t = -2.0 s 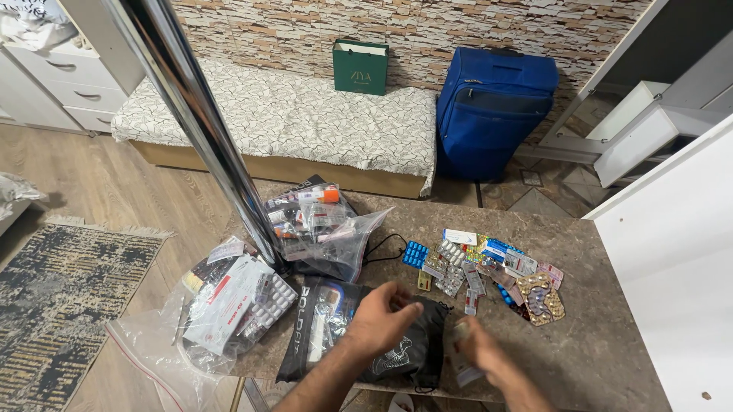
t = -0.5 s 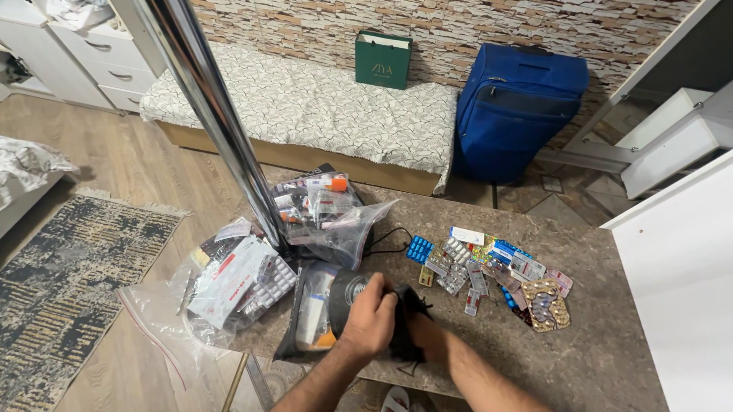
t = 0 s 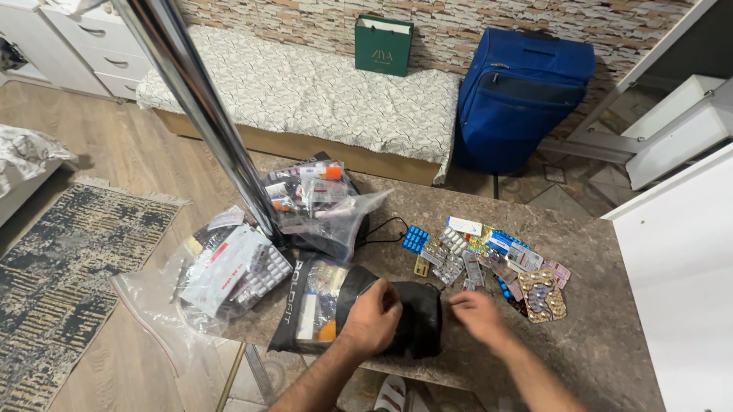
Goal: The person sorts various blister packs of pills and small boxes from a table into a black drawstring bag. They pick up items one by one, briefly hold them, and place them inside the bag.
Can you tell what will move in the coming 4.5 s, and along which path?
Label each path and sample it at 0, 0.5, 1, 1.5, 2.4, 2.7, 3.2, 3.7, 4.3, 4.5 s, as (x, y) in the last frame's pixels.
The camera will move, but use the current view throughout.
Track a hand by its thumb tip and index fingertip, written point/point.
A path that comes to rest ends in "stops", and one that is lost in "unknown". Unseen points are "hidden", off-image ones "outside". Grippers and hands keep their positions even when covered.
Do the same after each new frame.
black drawstring bag: (353, 311) (368, 319) (373, 322) (370, 320) (338, 320) stops
large gold blister pack: (542, 295) (549, 296) (523, 313) (534, 304) (418, 282) (410, 288) (408, 273) (408, 272) (429, 276) (418, 293)
left hand: (398, 304)/(393, 297) (414, 308)/(404, 299) (418, 307)/(408, 299) (409, 301)/(400, 296) (405, 282)/(409, 266) (398, 292)/(412, 286) (412, 283)/(410, 258) (403, 273)/(405, 269) (404, 262)/(408, 267) (414, 282)/(417, 281)
right hand: (455, 309)/(451, 301) (522, 326)/(551, 296) (515, 334)/(532, 318) (547, 306)/(552, 306) (439, 300)/(437, 281) (471, 284)/(444, 280) (460, 292)/(454, 279) (460, 295)/(455, 308) (453, 296)/(454, 284) (453, 304)/(451, 285)

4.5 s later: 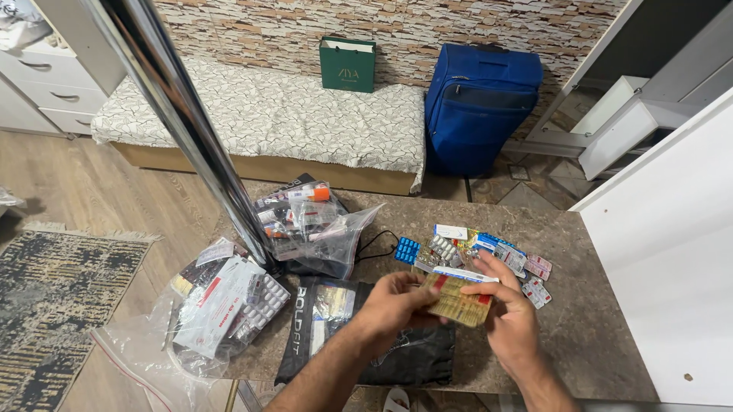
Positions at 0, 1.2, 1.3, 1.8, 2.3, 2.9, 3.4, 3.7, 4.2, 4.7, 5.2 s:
large gold blister pack: (456, 295) (464, 301) (460, 303) (463, 275) (465, 276) (470, 287) (480, 282) (490, 297) (473, 351) (458, 358) hidden
left hand: (433, 287)/(433, 286) (437, 277)/(438, 269) (437, 277)/(436, 265) (429, 277)/(431, 274) (428, 273)/(431, 266) (436, 293)/(434, 295) (433, 326)/(422, 312) (444, 375)/(424, 315) (448, 378)/(445, 319) (427, 329)/(422, 329) (421, 317)/(401, 326)
right hand: (470, 304)/(467, 286) (485, 316)/(475, 291) (481, 317)/(473, 284) (499, 301)/(475, 277) (496, 302)/(471, 279) (482, 305)/(474, 289) (500, 300)/(487, 281) (498, 307)/(492, 297) (475, 361)/(471, 347) (459, 353)/(444, 336) (411, 313)/(406, 304)

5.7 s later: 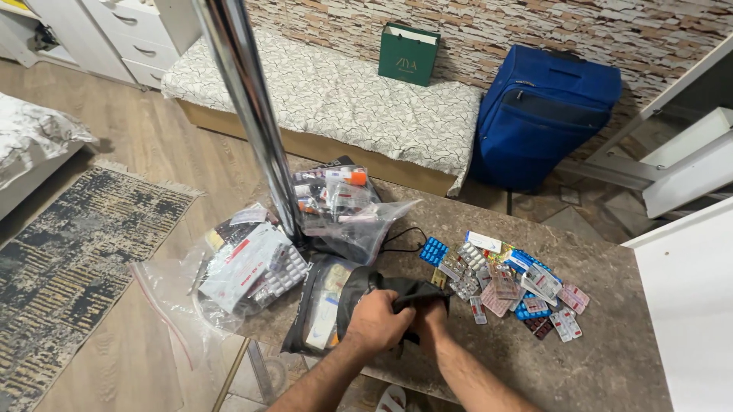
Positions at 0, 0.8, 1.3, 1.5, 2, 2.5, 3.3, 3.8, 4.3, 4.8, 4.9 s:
black drawstring bag: (361, 309) (337, 289) (356, 303) (360, 303) (366, 306) (368, 305) (357, 315) stops
large gold blister pack: hidden (309, 291) (330, 309) (330, 309) (330, 309) hidden hidden hidden hidden hidden hidden
small silver and red pill strip: (478, 310) (478, 310) (478, 310) (479, 315) (481, 326) (484, 336) (434, 287) (433, 294) (434, 297) (445, 305) (450, 306)
left hand: (409, 310)/(400, 315) (403, 266)/(384, 285) (408, 304)/(395, 302) (412, 314)/(398, 311) (431, 321)/(406, 314) (430, 304)/(406, 303) (433, 284)/(435, 286) (430, 291)/(429, 292) (421, 301)/(427, 296) (425, 305)/(430, 301) (428, 304)/(433, 299)
right hand: (408, 298)/(402, 294) (396, 282)/(378, 280) (410, 320)/(404, 321) (453, 315)/(448, 315) (476, 324)/(461, 303) (484, 332)/(491, 315) (449, 307)/(449, 294) (439, 307)/(436, 299) (443, 308)/(437, 296) (463, 314)/(453, 305) (466, 315)/(456, 305)

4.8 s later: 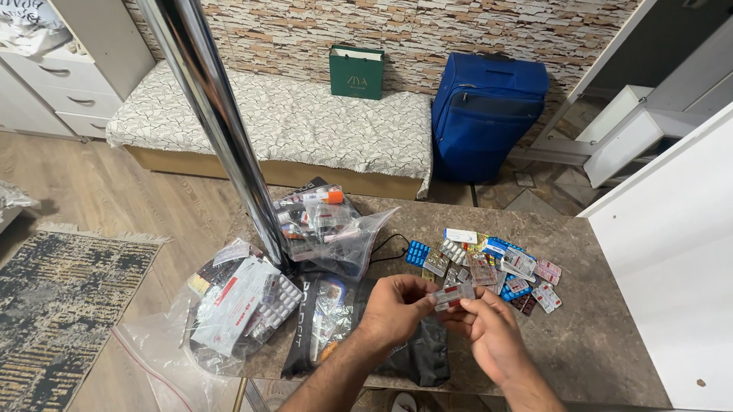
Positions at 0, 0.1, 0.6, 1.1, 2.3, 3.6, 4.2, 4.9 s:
small silver and red pill strip: (451, 295) (456, 296) (454, 302) (458, 309) (449, 337) (473, 327) hidden hidden
left hand: (434, 299)/(437, 295) (437, 298)/(439, 292) (429, 296)/(439, 292) (433, 281)/(434, 284) (449, 350)/(425, 330) (428, 330)/(413, 327) (433, 319)/(427, 313) (458, 319)/(440, 316)
right hand: (468, 301)/(457, 295) (470, 301)/(459, 294) (460, 313)/(456, 295) (466, 304)/(455, 310) (446, 337)/(438, 341) (451, 332)/(437, 331) (406, 319)/(399, 329) (513, 295)/(518, 284)

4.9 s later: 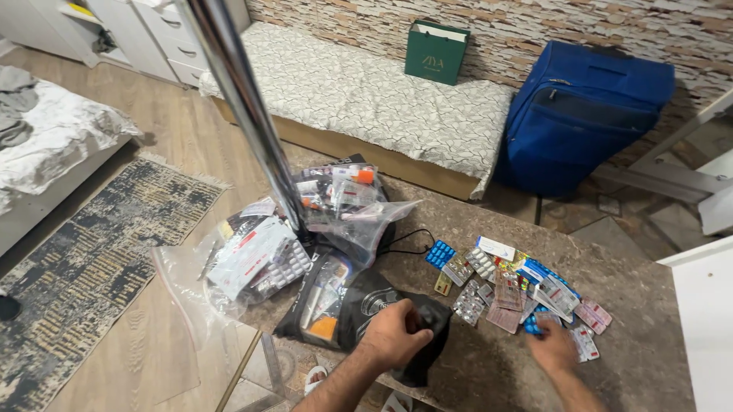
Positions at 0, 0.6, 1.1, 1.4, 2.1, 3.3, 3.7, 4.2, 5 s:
silver blister pack of white round pills: (584, 344) (550, 345) (538, 354) (524, 357) (431, 293) (397, 296) (395, 299) (405, 307) (409, 293)
left hand: (427, 336)/(412, 327) (447, 320)/(431, 313) (444, 312)/(429, 307) (445, 306)/(432, 304) (423, 294)/(413, 281) (380, 291)/(391, 286) (385, 292)/(390, 290) (384, 284)/(392, 287) (392, 290)/(394, 290)
right hand: (524, 331)/(537, 321) (538, 352)/(559, 338) (532, 349)/(551, 340) (526, 343)/(532, 340) (441, 313)/(447, 310) (413, 310)/(414, 296) (416, 311)/(419, 302) (422, 316)/(424, 303) (441, 304)/(443, 291)

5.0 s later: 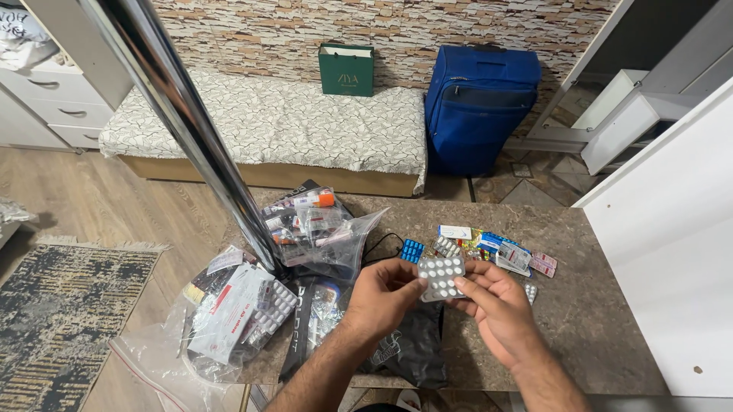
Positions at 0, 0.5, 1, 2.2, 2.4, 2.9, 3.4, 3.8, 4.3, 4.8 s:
black drawstring bag: (362, 334) (362, 334) (362, 334) (366, 316) (363, 316) (369, 321) (378, 323) (376, 325) (378, 322) (371, 325)
silver blister pack of white round pills: (441, 278) (446, 300) (475, 337) hidden hidden hidden hidden hidden hidden hidden
blue blister pack: (507, 285) (507, 285) (507, 285) (507, 285) (507, 285) (507, 285) (500, 288) (491, 303) (494, 297) (482, 291)
dark red blister pack: (511, 298) (511, 298) (511, 298) (511, 298) (511, 298) (511, 298) (511, 298) (504, 304) (495, 312) (482, 300)
left hand: (424, 282)/(424, 282) (432, 300)/(434, 292) (422, 318)/(411, 295) (428, 334)/(426, 329) (437, 336)/(434, 328) (438, 343)/(434, 339) (456, 322)/(446, 321) (451, 312)/(441, 312) (450, 313)/(439, 316) (465, 297)/(437, 294)
right hand: (464, 281)/(459, 270) (462, 292)/(444, 283) (485, 331)/(481, 325) (423, 318)/(415, 316) (409, 324)/(401, 320) (479, 298)/(481, 288) (505, 310)/(507, 277) (503, 317)/(507, 290) (498, 307)/(505, 294) (495, 300)/(495, 286)

